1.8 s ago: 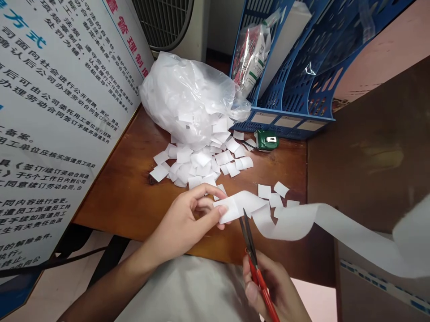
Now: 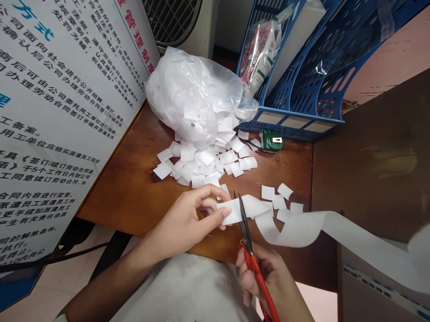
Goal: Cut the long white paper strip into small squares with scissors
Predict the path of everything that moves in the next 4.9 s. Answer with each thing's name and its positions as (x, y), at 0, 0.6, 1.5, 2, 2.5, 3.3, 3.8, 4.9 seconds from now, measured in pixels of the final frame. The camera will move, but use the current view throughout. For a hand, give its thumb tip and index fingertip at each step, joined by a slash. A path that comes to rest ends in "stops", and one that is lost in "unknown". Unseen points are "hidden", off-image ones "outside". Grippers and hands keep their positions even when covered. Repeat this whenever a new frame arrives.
red-handled scissors: (251, 259) (252, 259) (247, 231) (246, 241) stops
long white paper strip: (322, 223) (325, 224) hidden hidden (399, 232) (344, 223) (346, 228) (362, 209)
left hand: (231, 209)/(230, 207) (232, 209)/(230, 206) (223, 189)/(221, 194) (219, 178)/(218, 178) (217, 180)/(218, 180) (212, 174)/(213, 169) (216, 190)/(217, 191) (230, 209)/(233, 214)
right hand: (242, 271)/(239, 272) (238, 267)/(242, 272) (251, 240)/(251, 226) unknown

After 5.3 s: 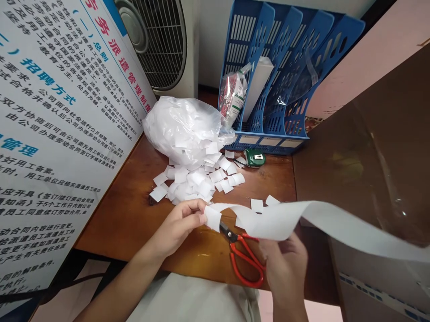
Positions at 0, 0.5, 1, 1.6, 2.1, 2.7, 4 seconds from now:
red-handled scissors: (239, 248) (239, 248) (239, 248) (239, 248) (239, 248) (239, 248) (233, 242)
long white paper strip: (312, 213) (318, 211) (312, 216) (307, 215) (306, 211) (306, 212) (294, 214)
left hand: (209, 217)/(204, 223) (211, 244)/(215, 243) (224, 224)/(224, 213) (227, 229)/(224, 226) (228, 231)/(226, 231) (226, 227)/(226, 229) (219, 213)/(220, 214)
right hand: (256, 229)/(265, 236) (243, 220)/(239, 220) (233, 225)/(230, 218) (231, 228)/(230, 232) (232, 227)/(233, 234) (232, 228)/(233, 234) (243, 249)/(243, 235)

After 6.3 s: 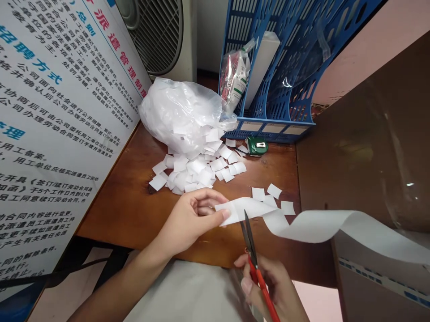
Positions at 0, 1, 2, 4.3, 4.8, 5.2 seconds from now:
red-handled scissors: (255, 267) (247, 257) (245, 256) (231, 236) stops
long white paper strip: (322, 225) (317, 222) (314, 223) hidden (310, 193) (320, 200)
left hand: (230, 212)/(226, 206) (230, 212)/(225, 207) (228, 213)/(225, 208) (199, 178)/(203, 166) (225, 209)/(227, 202) (227, 210)/(227, 213)
right hand: (243, 276)/(239, 266) (238, 265)/(231, 260) (231, 270)/(235, 271) unknown

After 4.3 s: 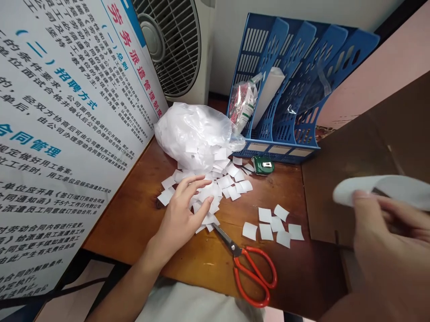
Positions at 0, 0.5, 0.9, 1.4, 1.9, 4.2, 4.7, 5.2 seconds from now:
long white paper strip: hidden (320, 221) (331, 230) (326, 234) (341, 251) (330, 221) (243, 237) (247, 195)
left hand: (209, 197)/(213, 186) (233, 231)/(235, 223) (236, 233)/(236, 236) (225, 211)/(222, 202) (238, 232)/(244, 227) (224, 224)/(228, 211) (221, 227)/(226, 216) (218, 210)/(216, 204)

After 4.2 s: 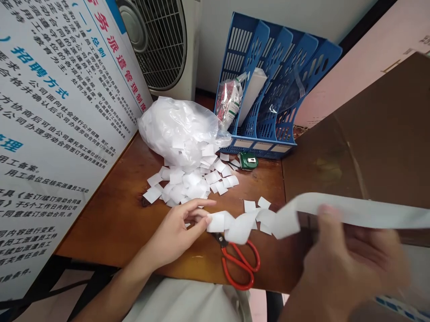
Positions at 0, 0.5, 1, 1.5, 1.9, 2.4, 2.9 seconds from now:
long white paper strip: (302, 206) (229, 228) (233, 188) (235, 190) (237, 195) (236, 195) (227, 198)
left hand: (212, 217)/(215, 205) (209, 219)/(214, 209) (205, 204)/(204, 199) (213, 206)/(213, 201) (223, 215)/(220, 202) (222, 217)/(226, 209) (202, 205)/(199, 203)
right hand: (305, 204)/(316, 202) (233, 211)/(234, 208) (277, 203)/(286, 197) (217, 217)/(217, 202) (225, 219)/(223, 219) (225, 218)/(225, 222) (247, 253)/(244, 250)

